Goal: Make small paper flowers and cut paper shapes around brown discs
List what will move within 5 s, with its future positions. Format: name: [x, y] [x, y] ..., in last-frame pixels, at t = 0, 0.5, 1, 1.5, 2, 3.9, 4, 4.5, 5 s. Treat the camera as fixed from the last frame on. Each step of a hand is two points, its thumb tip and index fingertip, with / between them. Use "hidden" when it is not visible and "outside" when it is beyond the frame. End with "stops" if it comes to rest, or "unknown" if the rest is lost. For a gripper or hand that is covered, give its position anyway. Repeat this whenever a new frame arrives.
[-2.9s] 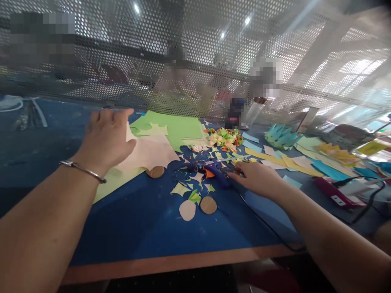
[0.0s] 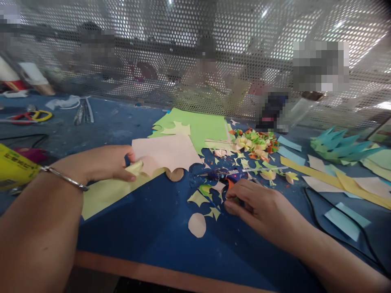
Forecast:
long pale yellow paper strip: [113, 190] [133, 200] [164, 215] [184, 238] [172, 184] [156, 197] [155, 198] [157, 200] [168, 200]
small dark thread snips: hidden hidden hidden hidden [268, 194] [276, 193] [272, 188] [238, 160] [224, 175]
right hand: [230, 201]/[229, 205] [230, 201]/[229, 205] [229, 197]/[223, 179] [233, 188]/[231, 191] [251, 167]/[251, 171] [272, 191]/[279, 199] [269, 186]/[276, 196] [237, 161]/[228, 164] [225, 180]/[222, 180]

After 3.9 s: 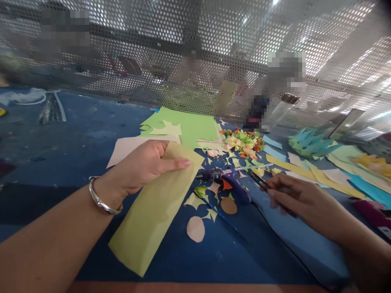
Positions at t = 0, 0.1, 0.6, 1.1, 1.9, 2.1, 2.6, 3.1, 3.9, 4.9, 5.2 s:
long pale yellow paper strip: [158, 208] [157, 209] [160, 214] [168, 214] [173, 213] [173, 213] [177, 214] [175, 218] [178, 224] [180, 226] [180, 227]
small dark thread snips: [269, 190] [266, 186] [235, 160] [222, 176] [223, 179] [223, 179] [223, 179] [223, 180] [225, 182] [226, 184] [227, 185]
left hand: [193, 166]/[192, 162] [195, 168]/[193, 165] [200, 169]/[194, 166] [207, 171]/[204, 176] [211, 174]/[208, 182] [210, 173]/[207, 181] [210, 175]/[209, 184] [213, 176]/[211, 185] [215, 182]/[212, 189] [218, 184]/[213, 195] [218, 188]/[214, 199]
right hand: [266, 188]/[271, 196] [264, 185]/[270, 194] [235, 162]/[225, 164] [224, 181]/[220, 181] [223, 182]/[220, 183] [223, 182]/[220, 183] [224, 181]/[220, 183] [224, 183]/[221, 185] [224, 185]/[221, 188] [225, 187]/[222, 190] [225, 188]/[222, 190]

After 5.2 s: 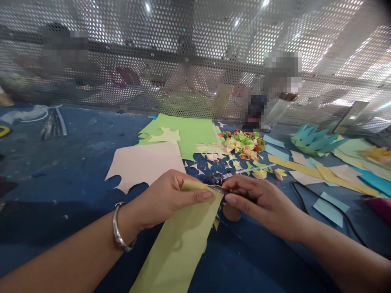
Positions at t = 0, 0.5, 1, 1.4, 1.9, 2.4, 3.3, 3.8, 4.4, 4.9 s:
long pale yellow paper strip: [178, 242] [180, 241] [182, 240] [182, 244] [187, 241] [192, 241] [197, 244] [199, 242] [200, 243] [202, 245]
left hand: [217, 197]/[214, 208] [218, 200]/[209, 215] [219, 202]/[205, 218] [220, 203]/[205, 218] [215, 199]/[213, 207] [215, 201]/[219, 206] [217, 204]/[220, 211] [218, 203]/[219, 212] [220, 205]/[218, 215] [223, 209]/[218, 218]

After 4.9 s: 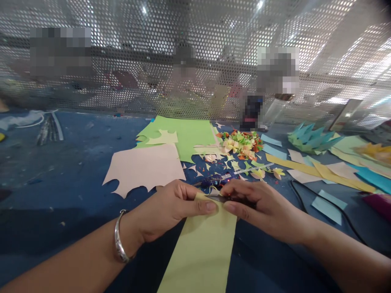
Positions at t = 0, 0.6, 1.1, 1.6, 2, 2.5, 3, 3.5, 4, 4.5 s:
long pale yellow paper strip: [202, 248] [202, 251] [202, 254] [200, 257] [200, 257] [199, 258] [112, 246] [96, 259] [94, 228] [94, 228]
small dark thread snips: [223, 199] [222, 200] [223, 202] [222, 203] [223, 203] [224, 205] [234, 180] [253, 177] [258, 185] [257, 190]
left hand: [221, 212]/[216, 220] [223, 218]/[215, 224] [225, 220]/[210, 227] [226, 220]/[205, 229] [226, 220]/[201, 227] [226, 222]/[199, 226] [173, 177]/[163, 187] [129, 178]/[127, 183] unknown
right hand: [224, 205]/[223, 206] [223, 207]/[221, 207] [223, 210]/[221, 210] [223, 210]/[221, 211] [223, 211]/[219, 210] [220, 211]/[218, 212] [231, 188]/[231, 180] [242, 179]/[244, 179] [251, 187]/[257, 189] [252, 193]/[260, 193]

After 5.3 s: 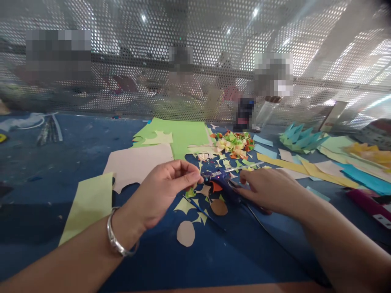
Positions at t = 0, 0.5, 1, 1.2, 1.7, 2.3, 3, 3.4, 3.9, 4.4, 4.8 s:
thin yellow paper sliver: [200, 168] [202, 174] [200, 173] [203, 176] [205, 186] [209, 187] [208, 189] [208, 187] [208, 189] stops
left hand: [205, 172]/[200, 176] [206, 179]/[201, 175] [210, 181]/[203, 176] [211, 181]/[206, 180] [214, 186]/[213, 191] [213, 188]/[212, 195] [218, 194]/[215, 196] [217, 195]/[213, 199] [216, 195]/[215, 202] [216, 201]/[214, 205] [216, 200]/[213, 206]
right hand: [237, 185]/[245, 186] [210, 202]/[201, 198] [207, 199]/[200, 199] [210, 188]/[207, 189] [208, 186]/[208, 187] [208, 183]/[212, 181] [207, 183]/[210, 182] [208, 184]/[209, 183] [207, 186]/[209, 184] [207, 188]/[208, 182] [208, 183]/[210, 180]

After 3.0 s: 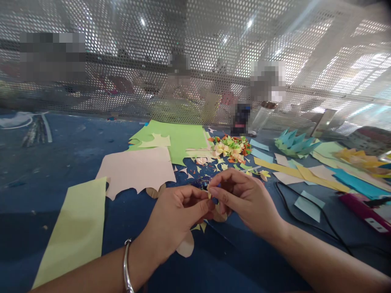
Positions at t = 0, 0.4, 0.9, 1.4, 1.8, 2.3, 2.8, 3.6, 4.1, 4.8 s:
left hand: [219, 201]/[216, 203] [219, 202]/[214, 206] [217, 202]/[216, 209] [218, 208]/[215, 213] [218, 207]/[215, 213] [216, 202]/[214, 209] [218, 206]/[214, 212] [221, 210]/[217, 212] [223, 211]/[219, 214] [223, 212]/[220, 217]
right hand: [209, 189]/[211, 188] [210, 190]/[210, 189] [208, 193]/[210, 190] [209, 194]/[209, 188] [209, 190]/[211, 186] [210, 193]/[211, 191] [209, 194]/[211, 195] [209, 195]/[210, 194] [210, 196]/[210, 196] [211, 198]/[211, 198]

